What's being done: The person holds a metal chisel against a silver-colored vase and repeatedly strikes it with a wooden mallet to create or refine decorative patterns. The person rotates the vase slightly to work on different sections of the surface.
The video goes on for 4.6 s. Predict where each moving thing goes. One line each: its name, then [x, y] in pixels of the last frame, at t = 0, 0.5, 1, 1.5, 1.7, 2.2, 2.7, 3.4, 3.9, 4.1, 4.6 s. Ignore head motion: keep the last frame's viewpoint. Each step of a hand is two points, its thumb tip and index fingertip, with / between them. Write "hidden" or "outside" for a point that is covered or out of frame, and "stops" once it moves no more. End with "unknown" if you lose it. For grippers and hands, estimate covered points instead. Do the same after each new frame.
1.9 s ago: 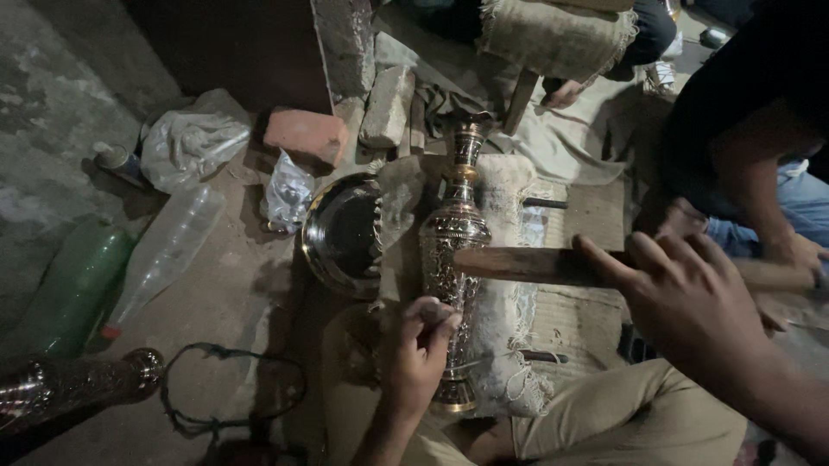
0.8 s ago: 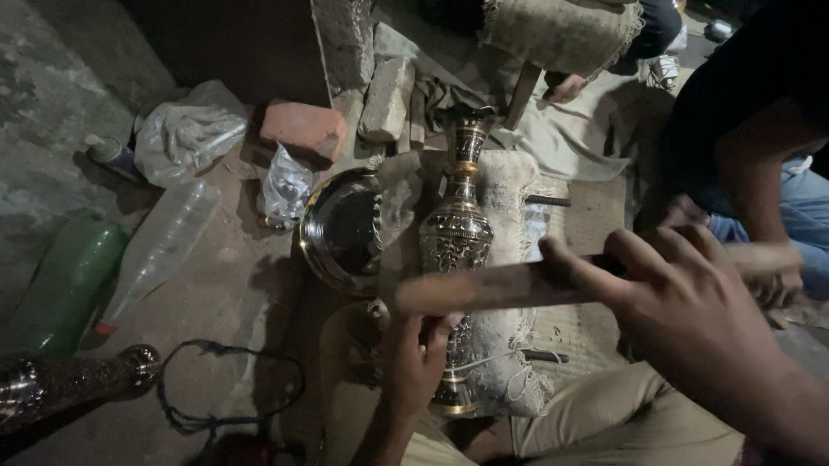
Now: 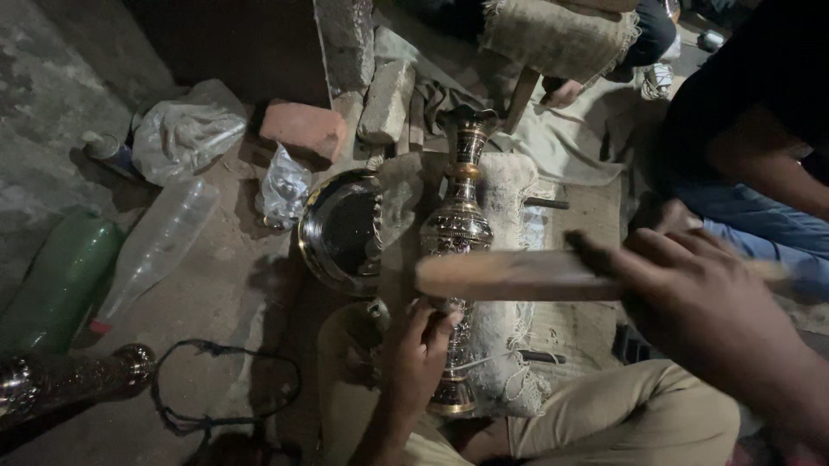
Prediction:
wooden mallet stick: [583, 276] [594, 290] [616, 342] [555, 340] [606, 316] [613, 323] [600, 331] [596, 337] [625, 334] [617, 341] [579, 375]
metal chisel: [438, 308] [432, 327] [408, 319] [483, 313] [483, 306] [486, 306] [486, 308] [484, 309] [487, 303] [495, 308] [453, 299]
left hand: [455, 319]/[449, 312] [459, 325]/[445, 307] [445, 326]/[429, 309] [481, 337]/[489, 301] [482, 334]/[485, 294] [481, 334]/[485, 293] [475, 335]/[485, 293] [471, 336]/[484, 296] [477, 329]/[492, 291] [484, 333]/[495, 294] [457, 328]/[455, 289]
right hand: [627, 296]/[588, 245] [636, 314]/[599, 251] [680, 363]/[628, 305] [563, 388]/[582, 343] [587, 361]/[609, 318] [609, 357]/[612, 303] [611, 359]/[621, 310] [621, 366]/[635, 320] [635, 372]/[650, 322] [624, 375]/[649, 328] [591, 394]/[594, 362]

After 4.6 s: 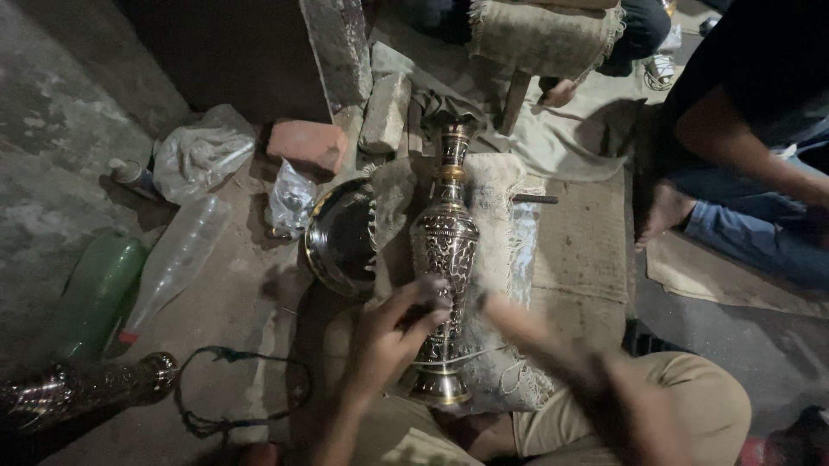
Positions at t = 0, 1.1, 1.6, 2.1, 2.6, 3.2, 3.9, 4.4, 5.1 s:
wooden mallet stick: [570, 365] [566, 266] [573, 222] [567, 238] [570, 246] [625, 208] [639, 203] [562, 246] [569, 257]
metal chisel: [437, 293] [455, 251] [455, 247] [455, 249] [453, 252] [450, 251] [460, 260] stops
left hand: [441, 319]/[438, 283] [455, 279]/[454, 238] [454, 280]/[454, 238] [454, 280]/[456, 243] [452, 280]/[456, 239] [450, 276]/[451, 244] [459, 291]/[453, 253] [459, 291]/[457, 253] [457, 289]/[458, 249]
right hand: [582, 383]/[585, 351] [589, 287]/[592, 250] [583, 259]/[584, 208] [586, 266]/[588, 213] [595, 275]/[599, 223] [605, 259]/[604, 214] [593, 277]/[615, 222] [583, 269]/[577, 218] [595, 281]/[596, 229]

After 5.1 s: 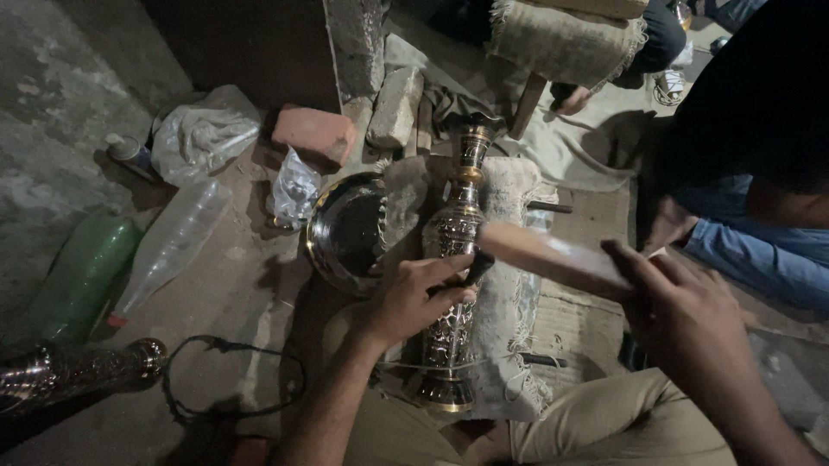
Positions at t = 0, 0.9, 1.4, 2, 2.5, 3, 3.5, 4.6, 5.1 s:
wooden mallet stick: [589, 271] [709, 210] [559, 318] [598, 323] [611, 333] [654, 330] [621, 332] [597, 356] [599, 351]
metal chisel: [477, 269] [478, 265] [493, 290] [504, 287] [502, 290] [501, 290] [500, 289] [502, 307] [499, 305]
left hand: [472, 296]/[475, 255] [473, 293]/[474, 254] [484, 310]/[499, 275] [485, 314]/[505, 280] [483, 314]/[504, 281] [482, 313]/[504, 284] [482, 313]/[502, 282] [476, 325]/[507, 295] [473, 325]/[504, 298]
right hand: [614, 297]/[619, 244] [634, 282]/[643, 244] [573, 344]/[586, 308] [603, 350]/[633, 311] [605, 362]/[626, 320] [610, 362]/[636, 334] [616, 360]/[635, 324] [591, 403]/[618, 362] [640, 375]/[638, 349]

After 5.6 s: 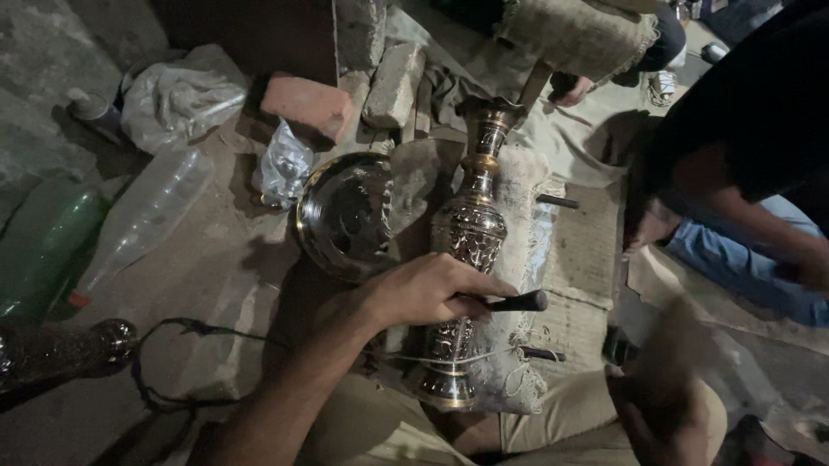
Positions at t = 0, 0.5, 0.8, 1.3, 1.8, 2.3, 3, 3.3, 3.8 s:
wooden mallet stick: [667, 362] [631, 358] [660, 363] [621, 348] [608, 345] [596, 282] [622, 274] [609, 269] [639, 265]
metal chisel: [516, 303] [513, 303] [513, 303] [517, 296] [503, 267] [484, 277] [475, 278] [478, 276] [470, 274]
left hand: [483, 321]/[521, 292] [478, 316]/[517, 292] [478, 316]/[515, 295] [488, 315]/[520, 287] [497, 290]/[515, 262] [490, 300]/[483, 266] [484, 297]/[476, 274] [488, 297]/[481, 269] [482, 295]/[478, 267]
right hand: [669, 362]/[639, 342] [648, 371]/[655, 344] [618, 387]/[646, 347] [639, 379]/[658, 355] [619, 383]/[647, 342] [621, 296]/[601, 254] [633, 294]/[619, 236] [647, 296]/[620, 243] [649, 292]/[655, 225]

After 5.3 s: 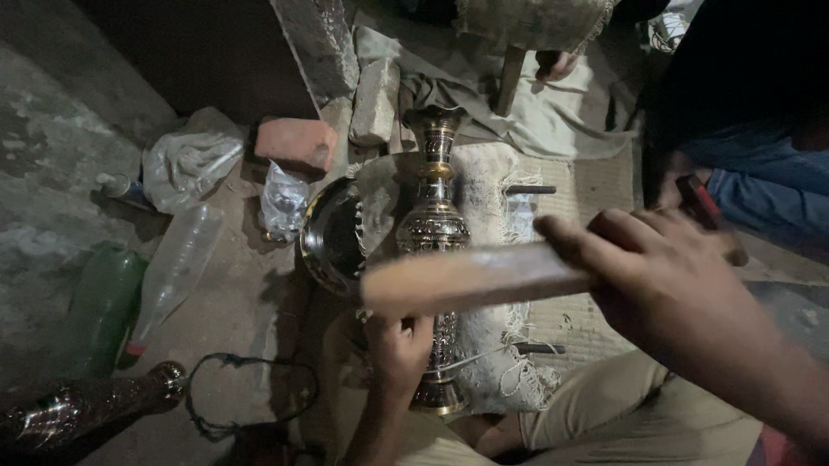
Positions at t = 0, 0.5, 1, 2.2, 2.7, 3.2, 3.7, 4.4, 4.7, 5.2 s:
wooden mallet stick: [538, 271] [563, 260] [570, 255] [544, 204] [534, 227] [551, 233] [542, 229] [569, 217] [542, 217] [556, 239]
metal chisel: [408, 322] [409, 313] [414, 301] [411, 277] [413, 278] [414, 280] [417, 275] [405, 273] [407, 268] [389, 268]
left hand: [432, 301]/[423, 290] [430, 302]/[422, 296] [432, 301]/[425, 291] [429, 288]/[423, 276] [432, 290]/[419, 277] [434, 292]/[423, 276] [433, 289]/[426, 283] [425, 285]/[416, 263] [423, 281]/[414, 261] [413, 280]/[396, 257]
right hand: [611, 279]/[556, 223] [606, 275]/[553, 220] [620, 286]/[556, 210] [590, 225]/[563, 148] [596, 244]/[540, 193] [604, 244]/[549, 191] [596, 247]/[553, 190] [623, 218]/[568, 175] [598, 238]/[548, 159] [616, 255]/[574, 191]

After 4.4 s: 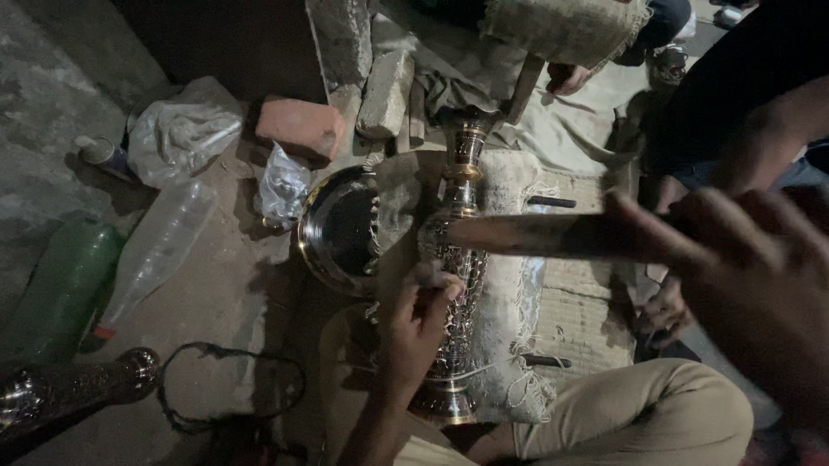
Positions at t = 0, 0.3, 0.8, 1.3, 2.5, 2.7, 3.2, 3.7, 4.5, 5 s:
wooden mallet stick: [615, 237] [590, 234] [601, 258] [611, 359] [645, 354] [644, 353] [629, 353] [674, 369] [620, 323] [530, 208]
metal chisel: [433, 277] [437, 272] [419, 272] [525, 275] [533, 280] [532, 281] [531, 281] [527, 288] [417, 264] [415, 276]
left hand: [452, 291]/[445, 268] [453, 287]/[445, 266] [443, 285]/[428, 260] [502, 298]/[532, 267] [496, 299]/[533, 274] [497, 301]/[532, 275] [497, 299]/[531, 276] [489, 298]/[529, 281] [445, 280]/[422, 261] [444, 283]/[419, 270]
right hand: [671, 243]/[622, 194] [644, 261]/[607, 176] [661, 279]/[630, 212] [586, 422]/[606, 378] [600, 379]/[631, 342] [602, 378]/[630, 343] [604, 387]/[639, 347] [639, 383]/[652, 350] [610, 372]/[642, 310] [573, 251]/[556, 175]

